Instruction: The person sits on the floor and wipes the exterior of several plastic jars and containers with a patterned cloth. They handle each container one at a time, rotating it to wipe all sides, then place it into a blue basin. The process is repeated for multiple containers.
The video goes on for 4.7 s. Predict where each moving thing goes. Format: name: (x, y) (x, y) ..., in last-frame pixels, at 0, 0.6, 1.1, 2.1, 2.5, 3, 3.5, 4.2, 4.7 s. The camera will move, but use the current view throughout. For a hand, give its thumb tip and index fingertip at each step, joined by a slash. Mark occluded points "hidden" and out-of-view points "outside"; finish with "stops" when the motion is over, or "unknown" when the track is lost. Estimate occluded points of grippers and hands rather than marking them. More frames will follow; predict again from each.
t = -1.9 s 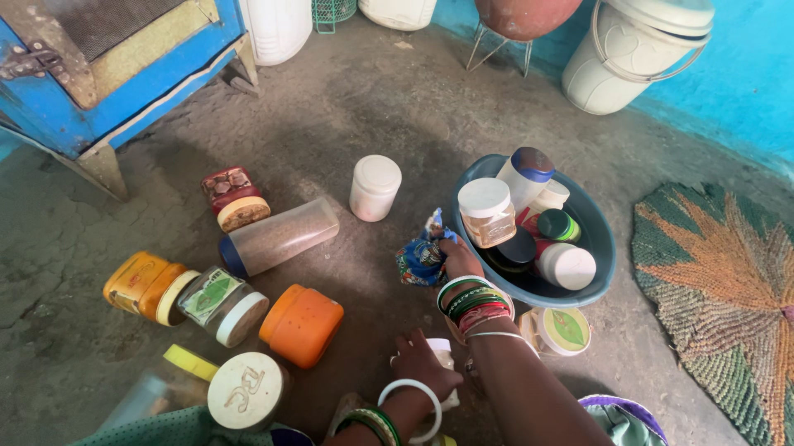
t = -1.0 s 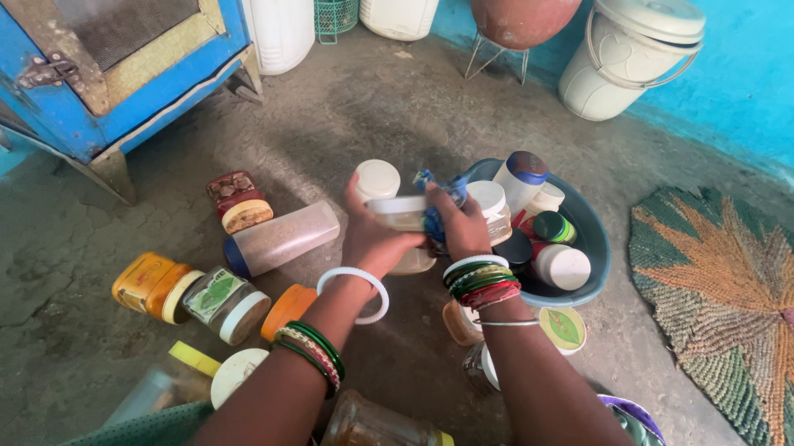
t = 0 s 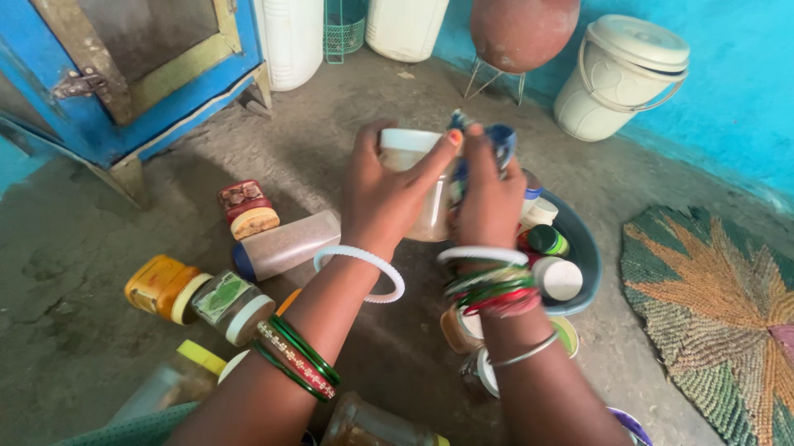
clear jar with white lid and red-gold label: (417, 185) (408, 149) (450, 151) (490, 126) (438, 116) (496, 128) (467, 127) (423, 116) (494, 149)
blue patterned cloth: (486, 151) (465, 107) (515, 127) (582, 71) (554, 92) (583, 87) (566, 101) (510, 91) (566, 145)
left hand: (457, 139)/(406, 127) (445, 106)/(383, 107) (446, 81)/(366, 89) (551, 30)/(480, 40) (515, 63)/(408, 37) (552, 62)/(431, 29) (556, 86)/(433, 33) (492, 62)/(402, 48) (529, 55)/(472, 61)
right hand: (477, 132)/(463, 150) (446, 115)/(462, 102) (514, 86)/(482, 90) (601, 40)/(561, 36) (549, 72)/(515, 54) (597, 66)/(555, 61) (573, 93)/(555, 73) (503, 87)/(492, 83) (564, 95)/(517, 89)

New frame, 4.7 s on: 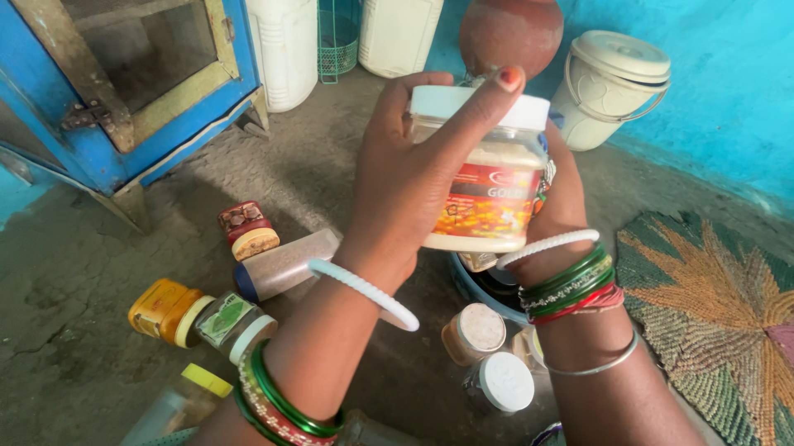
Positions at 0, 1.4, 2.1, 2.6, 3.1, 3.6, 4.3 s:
clear jar with white lid and red-gold label: (478, 168) (492, 141) (486, 153) (458, 171) (433, 202) (418, 196) (401, 196)
blue patterned cloth: (547, 161) (581, 111) (572, 121) (541, 138) (497, 145) (488, 172) (453, 158)
left hand: (506, 85)/(455, 86) (500, 90)/(404, 71) (523, 139)/(448, 89) (474, 121)/(421, 130) (432, 120)/(437, 168) (395, 107)/(396, 152) (377, 148)/(393, 152)
right hand: (543, 115)/(499, 109) (568, 102)/(545, 99) (574, 100)/(547, 87) (536, 135)/(529, 125) (474, 142)/(486, 145) (456, 146)/(454, 150) (427, 154)/(434, 134)

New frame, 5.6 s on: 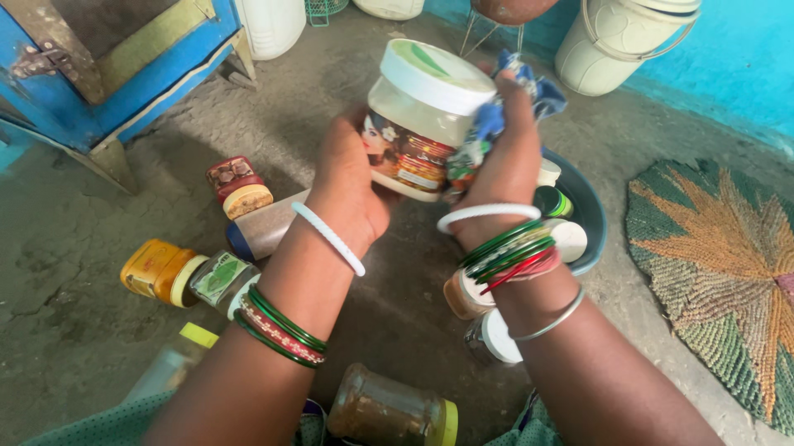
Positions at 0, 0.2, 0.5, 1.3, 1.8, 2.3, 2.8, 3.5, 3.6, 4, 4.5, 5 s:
clear jar with white lid and red-gold label: (422, 121) (458, 127) (470, 131) (423, 120) (460, 132) (476, 130) (506, 140) (450, 122) (469, 121) (495, 119) (478, 124) (464, 96)
blue patterned cloth: (502, 118) (535, 108) (542, 103) (516, 75) (536, 85) (567, 63) (555, 46) (533, 73) (547, 78) (556, 92) (563, 73) (542, 126)
left hand: (364, 110)/(392, 104) (388, 95)/(421, 113) (455, 57)/(451, 90) (396, 41)/(417, 78) (415, 39)/(443, 58) (477, 54)/(421, 81) (548, 91)/(480, 87) (495, 56)/(431, 60) (513, 58)/(457, 64) (521, 53)/(484, 60) (529, 74)/(474, 57) (496, 7)/(469, 19)
right hand: (513, 75)/(476, 64) (533, 72)/(497, 72) (543, 71)/(511, 70) (496, 61)/(508, 46) (532, 46)/(508, 52) (565, 53)/(541, 45) (510, 118)/(551, 37) (537, 35)/(510, 35) (549, 48)/(514, 52) (563, 64)/(523, 59) (575, 35)/(548, 30) (524, 80)/(491, 62)

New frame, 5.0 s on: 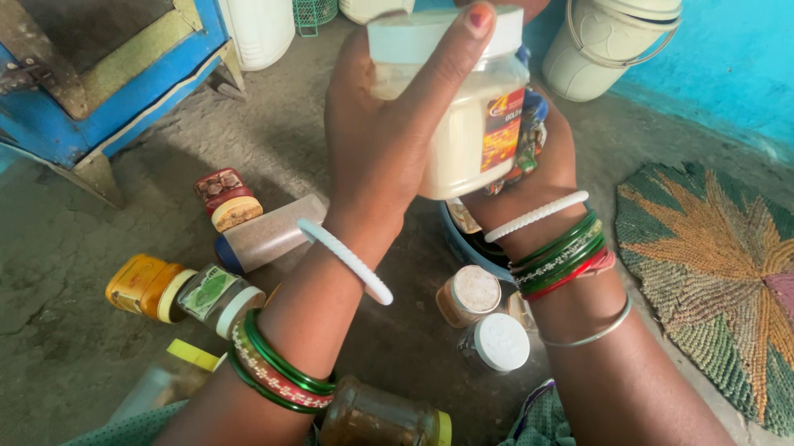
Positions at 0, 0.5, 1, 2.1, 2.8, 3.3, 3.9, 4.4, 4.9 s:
clear jar with white lid and red-gold label: (453, 105) (408, 70) (487, 81) (432, 61) (463, 89) (493, 140) (450, 130) (457, 103) (474, 114)
blue patterned cloth: (530, 134) (490, 128) (544, 154) (495, 143) (551, 33) (551, 40) (470, 56) (499, 51) (536, 43)
left hand: (483, 20)/(457, 30) (414, 23)/outside (468, 41)/(430, 1) (448, 30)/outside (513, 147)/(465, 6) (518, 204)/(507, 70) (470, 169)/(447, 86) (491, 161)/(453, 35) (498, 159)/(477, 35)
right hand: (512, 88)/(480, 71) (512, 77)/(444, 54) (429, 166)/(489, 75) (427, 150)/(400, 110) (520, 42)/(523, 29) (536, 39)/(520, 48) (481, 84)/(465, 6) (498, 74)/(478, 31) (511, 40)/(516, 28)

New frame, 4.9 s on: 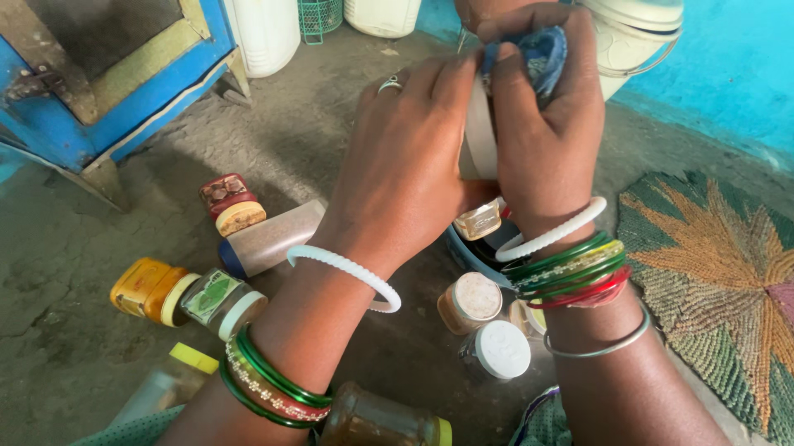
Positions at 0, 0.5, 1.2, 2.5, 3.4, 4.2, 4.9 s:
clear jar with white lid and red-gold label: (471, 128) (452, 114) (450, 111) (463, 105) (452, 104) (476, 102) (449, 113)
blue patterned cloth: (531, 59) (501, 59) (501, 73) (533, 65) (515, 75) (550, 102) (533, 113)
left hand: (496, 171)/(473, 52) (478, 166)/(454, 38) (477, 163)/(449, 47) (499, 161)/(463, 27) (488, 157)/(448, 35) (537, 160)/(460, 26) (504, 62)/(458, 29)
right hand: (507, 57)/(512, 46) (479, 68)/(488, 16) (483, 74)/(471, 38) (497, 50)/(491, 46) (486, 69)/(488, 32) (531, 66)/(506, 52) (553, 54)/(502, 34)

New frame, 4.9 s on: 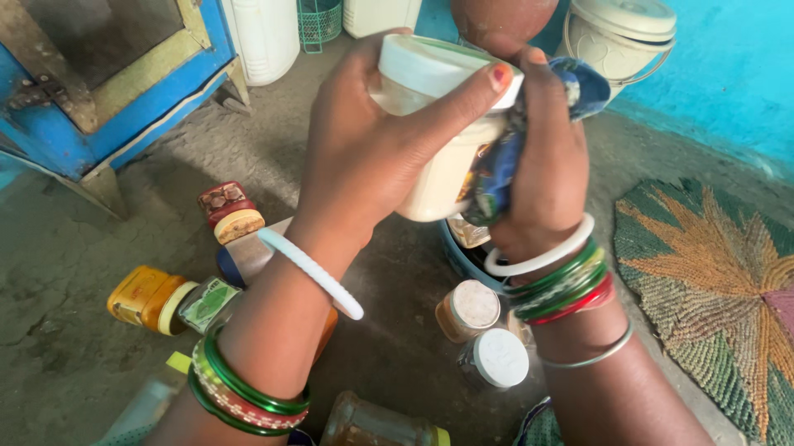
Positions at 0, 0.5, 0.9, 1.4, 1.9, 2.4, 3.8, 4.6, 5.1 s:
clear jar with white lid and red-gold label: (444, 128) (468, 135) (435, 132) (435, 136) (436, 128) (437, 124) (438, 135) (396, 144) (409, 140)
blue patterned cloth: (527, 126) (552, 120) (530, 127) (529, 121) (517, 131) (516, 127) (530, 123) (463, 144) (500, 128)
left hand: (497, 80)/(452, 45) (501, 102)/(399, 35) (492, 94)/(411, 45) (480, 77)/(420, 50) (489, 89)/(402, 38) (465, 49)/(434, 62) (458, 29)/(462, 57) (444, 59)/(366, 49) (439, 41)/(372, 39)
right hand: (546, 69)/(497, 49) (559, 70)/(522, 61) (549, 64)/(503, 48) (542, 58)/(513, 51) (547, 65)/(488, 53) (539, 67)/(495, 49) (537, 58)/(502, 51) (445, 128)/(452, 66) (476, 119)/(466, 57)

